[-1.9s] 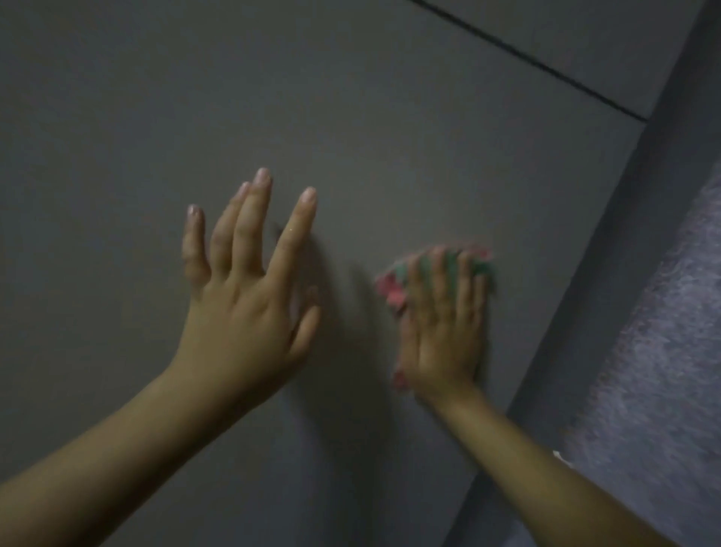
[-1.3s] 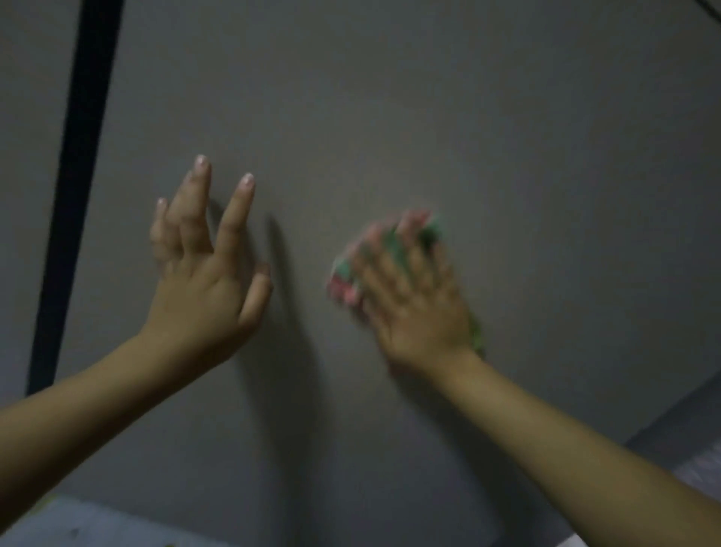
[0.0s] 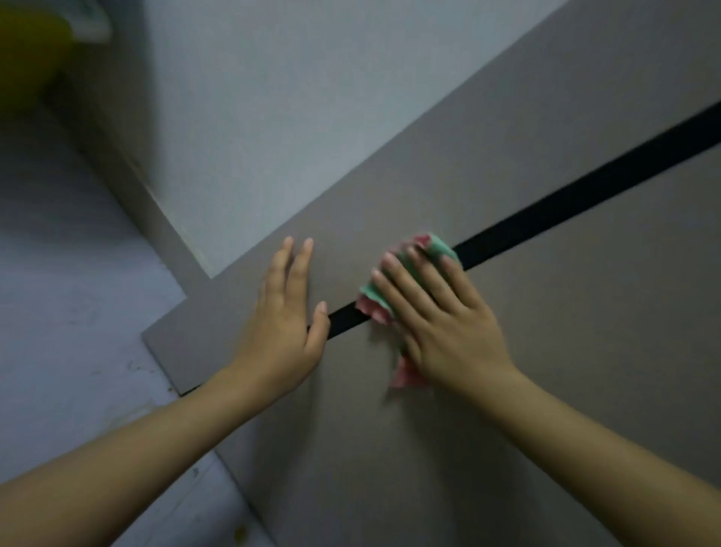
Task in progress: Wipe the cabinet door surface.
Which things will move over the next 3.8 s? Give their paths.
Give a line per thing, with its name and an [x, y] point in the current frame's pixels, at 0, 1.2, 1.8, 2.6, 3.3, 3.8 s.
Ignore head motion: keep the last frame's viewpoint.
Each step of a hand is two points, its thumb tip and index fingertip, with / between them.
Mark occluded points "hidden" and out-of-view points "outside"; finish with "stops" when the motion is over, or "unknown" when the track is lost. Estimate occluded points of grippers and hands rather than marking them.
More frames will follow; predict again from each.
green and pink cloth: [410, 291] [298, 360] [207, 368] [214, 423] [238, 397] [260, 378]
left hand: [324, 301]/[307, 239] [222, 320]/[216, 283] [238, 285]/[238, 283] [239, 290]/[221, 300] [228, 312]/[206, 291] [226, 358]/[210, 340]
right hand: [399, 310]/[384, 260] [294, 407]/[275, 355] [191, 396]/[164, 364] [203, 444]/[180, 419] [224, 435]/[212, 386] [244, 415]/[231, 362]

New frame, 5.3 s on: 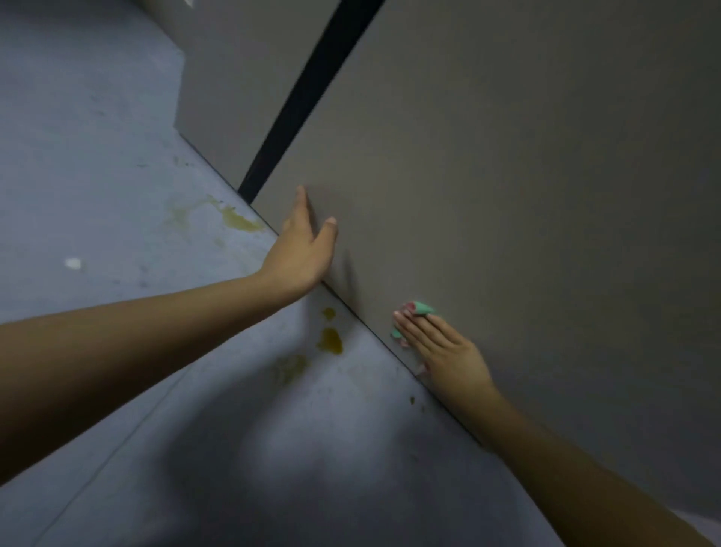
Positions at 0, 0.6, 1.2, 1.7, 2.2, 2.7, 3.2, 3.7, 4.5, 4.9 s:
green and pink cloth: [415, 327] [395, 274] [404, 211] [718, 203] [602, 317] [543, 344] [563, 331] [633, 325] [523, 395] [694, 384]
left hand: [330, 215]/[298, 184] [414, 194]/[358, 168] [344, 158]/[328, 156] [434, 204]/[388, 184] [523, 251]/[418, 216] [518, 263]/[433, 236] [515, 259]/[433, 232] [498, 273]/[415, 230] [522, 300]/[450, 277] [530, 301]/[466, 285]
right hand: [428, 352]/[406, 313] [405, 317]/[392, 277] [415, 252]/[406, 208] [595, 217]/outside [547, 335]/[627, 287] [515, 354]/[559, 322] [529, 336]/[595, 301] [566, 322]/[659, 298] [520, 417]/[518, 374] [625, 361]/outside

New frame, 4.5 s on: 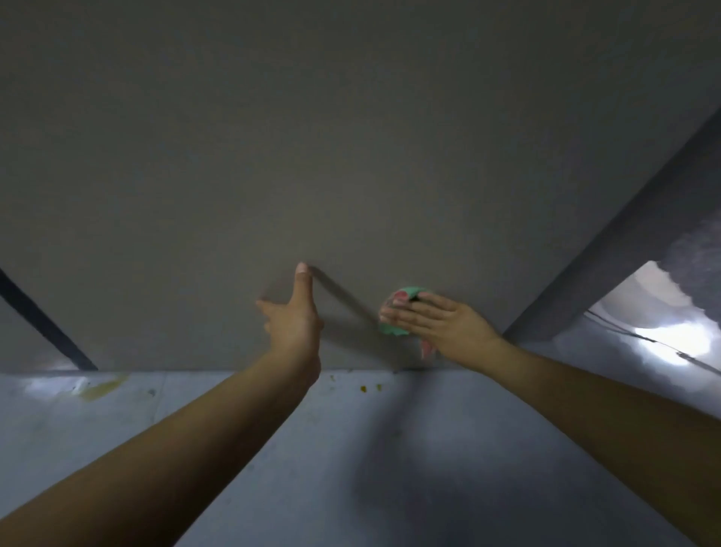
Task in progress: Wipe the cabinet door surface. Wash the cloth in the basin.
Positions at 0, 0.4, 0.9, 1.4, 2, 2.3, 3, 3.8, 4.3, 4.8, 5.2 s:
green and pink cloth: [406, 314] [425, 214] [405, 288] [449, 212] [515, 25] [539, 215] [307, 292] hidden hidden outside outside
left hand: [297, 262]/[264, 287] [302, 258]/[284, 280] [309, 255]/[273, 289] [337, 233]/[354, 256] [334, 203]/[325, 248] [337, 216]/[328, 254] [277, 297]/[309, 324] unknown
right hand: [423, 330]/[385, 303] [393, 236]/[415, 195] [406, 294]/[391, 264] [418, 223]/[437, 174] [466, 51]/outside [532, 206]/[579, 181] [306, 290]/[309, 254] unknown

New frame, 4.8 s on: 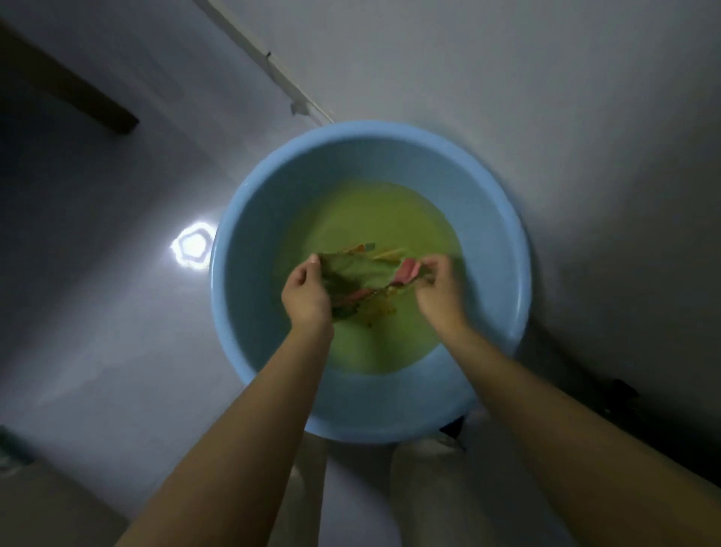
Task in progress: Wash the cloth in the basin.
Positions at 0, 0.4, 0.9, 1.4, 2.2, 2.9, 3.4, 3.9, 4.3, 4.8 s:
green and pink cloth: [366, 277] [342, 273] [365, 280] [331, 274] [355, 279] [372, 266] [378, 266] [383, 265] [347, 284] [381, 275]
left hand: [314, 255]/[321, 259] [314, 226]/[340, 246] [338, 241]/[362, 276] [329, 230]/[351, 261] [333, 232]/[341, 252] [330, 231]/[339, 247] [343, 244]/[354, 266] [343, 253]/[344, 255] [334, 253]/[353, 266] [339, 244]/[352, 255]
right hand: [417, 278]/[420, 262] [372, 228]/[355, 254] [385, 236]/[376, 268] [337, 242]/[331, 270] [373, 254]/[365, 261] [424, 241]/[413, 259] [355, 240]/[336, 268] [429, 241]/[427, 258] [353, 256]/[329, 266] [431, 245]/[420, 263]

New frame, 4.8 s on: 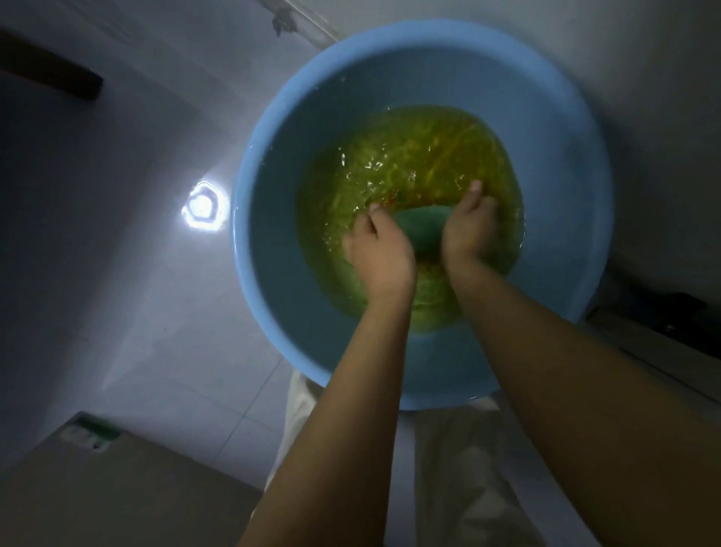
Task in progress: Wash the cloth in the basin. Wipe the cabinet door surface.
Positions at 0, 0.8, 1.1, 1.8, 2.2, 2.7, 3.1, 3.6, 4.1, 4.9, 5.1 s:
green and pink cloth: [421, 229] [411, 230] [420, 236] [418, 245] [431, 267] [683, 331] hidden hidden hidden hidden hidden
left hand: [371, 203]/[386, 211] [365, 202]/[397, 210] [403, 196]/[436, 210] [392, 202]/[417, 252] [397, 227]/[447, 276] [665, 233]/outside unknown
right hand: [477, 184]/[462, 205] [427, 202]/[406, 198] [423, 193]/[397, 210] [426, 202]/[390, 234] [437, 219]/[409, 262] outside/[649, 194] unknown

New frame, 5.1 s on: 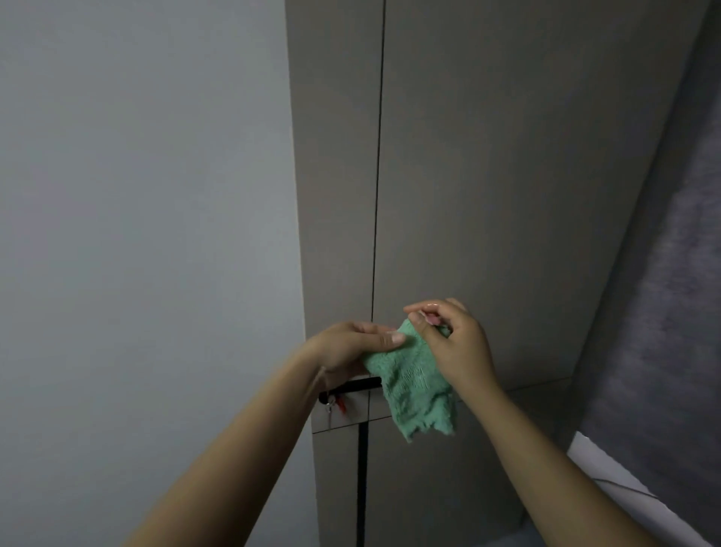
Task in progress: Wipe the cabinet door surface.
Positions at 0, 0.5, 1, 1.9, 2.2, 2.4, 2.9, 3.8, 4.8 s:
green and pink cloth: [415, 378] [480, 287] [494, 127] outside outside outside outside outside outside
left hand: [408, 342]/[410, 346] [495, 240]/[494, 248] [513, 77]/[507, 103] outside outside outside outside outside outside
right hand: [409, 313]/[405, 309] [505, 274]/[512, 247] [481, 131]/[512, 102] outside outside outside outside outside outside

